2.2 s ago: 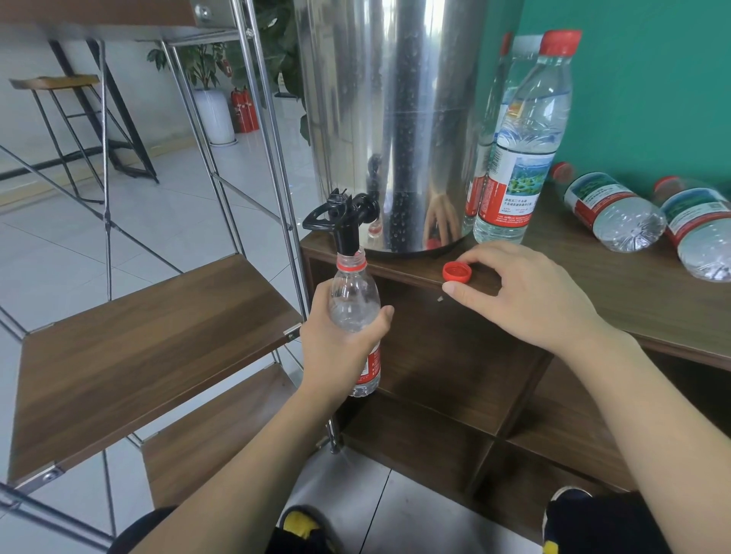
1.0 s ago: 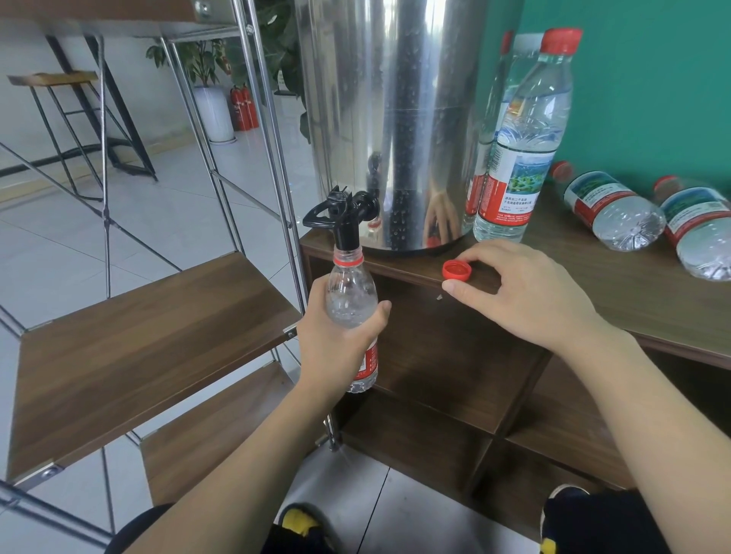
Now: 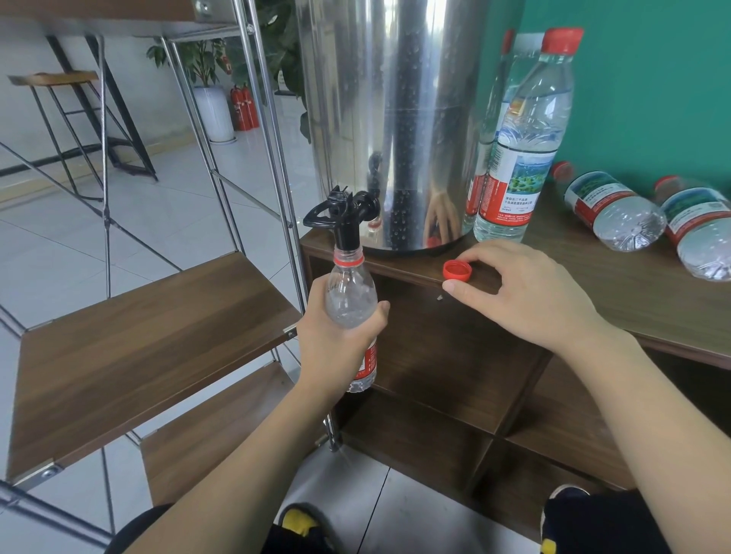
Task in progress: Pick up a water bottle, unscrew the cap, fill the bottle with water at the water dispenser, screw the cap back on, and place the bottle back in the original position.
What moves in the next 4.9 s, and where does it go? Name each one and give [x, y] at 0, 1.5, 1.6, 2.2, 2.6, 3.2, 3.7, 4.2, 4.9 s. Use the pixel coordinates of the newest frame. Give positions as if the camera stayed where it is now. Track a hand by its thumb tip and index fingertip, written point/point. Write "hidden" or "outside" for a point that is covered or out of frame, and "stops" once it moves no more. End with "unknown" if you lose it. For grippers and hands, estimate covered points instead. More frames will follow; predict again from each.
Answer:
black dispenser tap lever: [323, 214] [323, 214] [323, 214] [323, 214] [327, 214] [325, 213] [325, 215] [325, 216] [324, 197]
right hand: [450, 280]/[456, 260] [447, 274]/[458, 256] [446, 268]/[457, 244] [342, 236]/[350, 195] [314, 224]/[330, 214] [310, 223]/[334, 209] [320, 222]/[342, 211] [322, 224]/[337, 208] [318, 197]/[345, 193]

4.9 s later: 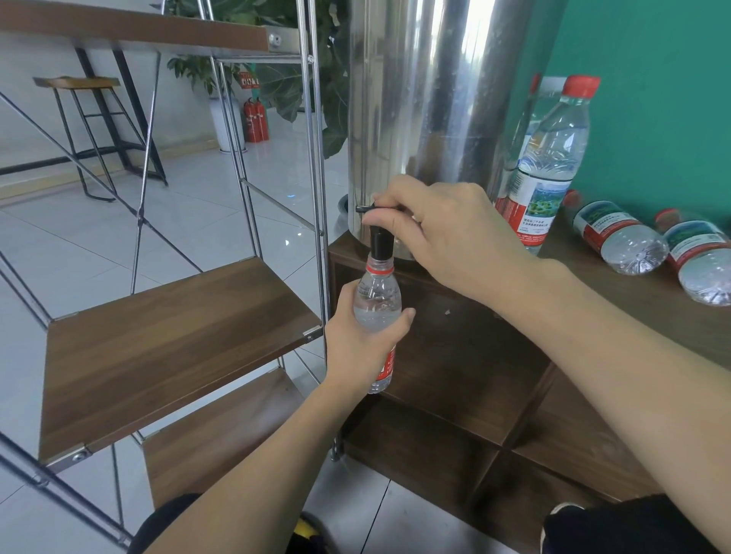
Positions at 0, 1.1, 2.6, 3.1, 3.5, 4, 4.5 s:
clear water bottle with red and white label: [377, 329] [380, 330] [433, 390] [431, 396] [450, 390] [561, 276] [665, 215]
red bottle cap: [478, 282] [478, 282] [478, 324] [474, 328] [498, 317] [571, 157] [695, 100]
black dispenser tap lever: [370, 209] [384, 185] stops
left hand: [412, 308]/[373, 282] [415, 315]/[376, 287] [473, 389]/[445, 342] [471, 394]/[446, 346] [489, 387]/[459, 338] [595, 256]/[540, 216] [711, 186]/[657, 165]
right hand: [372, 208]/[388, 206] [467, 227]/[473, 236] [456, 332]/[464, 321] [463, 329]/[470, 328] [471, 321]/[499, 329] [608, 317]/[603, 314] [664, 327]/[644, 308]

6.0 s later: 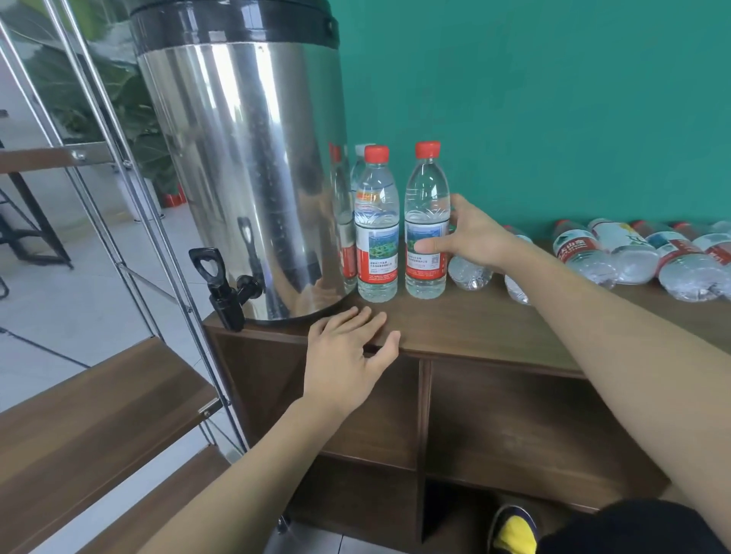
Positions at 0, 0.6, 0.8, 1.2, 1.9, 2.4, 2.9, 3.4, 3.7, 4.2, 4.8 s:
clear water bottle with red and white label: [427, 226] [412, 215] stops
red bottle cap: [427, 150] [409, 147] stops
clear water bottle with red and white label: [469, 271] [469, 271] [469, 271] [469, 271] [456, 298] [441, 313] [396, 326] [329, 357] [300, 368] [295, 378] [283, 397]
red bottle cap: hidden hidden hidden hidden [448, 252] [449, 263] [429, 259] [389, 288] [345, 309] [342, 329] [330, 348]
left hand: [391, 331]/[381, 317] [393, 333]/[383, 316] [394, 332]/[383, 316] [394, 333]/[383, 316] [392, 331]/[383, 313] [431, 274]/[423, 261] [410, 332]/[383, 287] [320, 411]/[310, 340] [322, 391]/[287, 330] [319, 396]/[296, 337] [303, 419]/[291, 359]
right hand: [415, 249]/[428, 207] [407, 243]/[410, 200] [406, 245]/[410, 207] [424, 242]/[431, 219] [431, 338]/[433, 300] [486, 340]/[481, 315] [455, 340]/[459, 326] [367, 282]/[366, 283] [320, 311]/[328, 309] [322, 325]/[329, 333] [321, 353]/[315, 346]

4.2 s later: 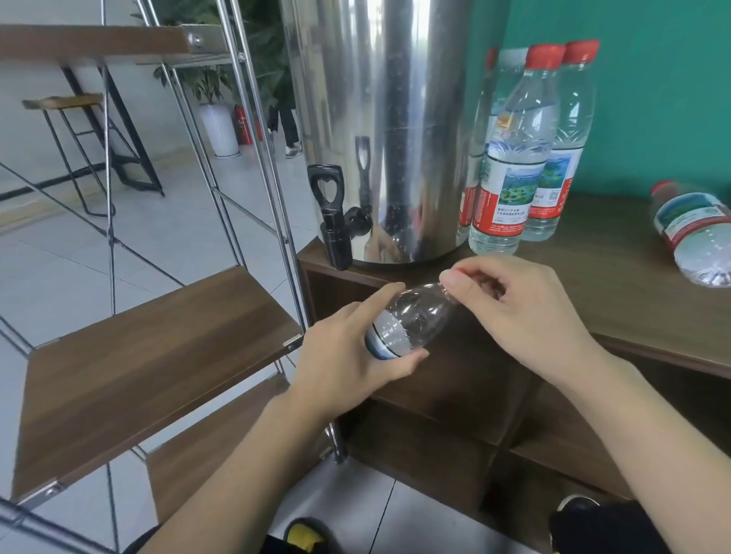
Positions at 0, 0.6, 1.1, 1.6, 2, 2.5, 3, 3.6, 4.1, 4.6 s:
clear water bottle with red and white label: [396, 330] [384, 348] [385, 370] [359, 356] [345, 343] [344, 335] [346, 336] stops
red bottle cap: [460, 283] [446, 304] [464, 285] stops
black dispenser tap lever: [327, 187] [327, 187] [327, 187] [327, 187] [327, 187] [319, 191] [315, 231] stops
left hand: [425, 355]/[402, 285] [406, 376]/[396, 309] [418, 378]/[396, 323] [391, 344]/[342, 316] [380, 334]/[327, 308] [380, 322]/[330, 292] [381, 322]/[339, 292] stops
right hand: [445, 275]/[445, 285] [440, 308]/[430, 298] [460, 304]/[461, 271] [449, 300]/[467, 261] [344, 221]/[361, 182] [316, 177]/[316, 172] [402, 248]/[408, 228] [446, 286]/[465, 268] [443, 288]/[471, 283] [444, 288]/[469, 280]

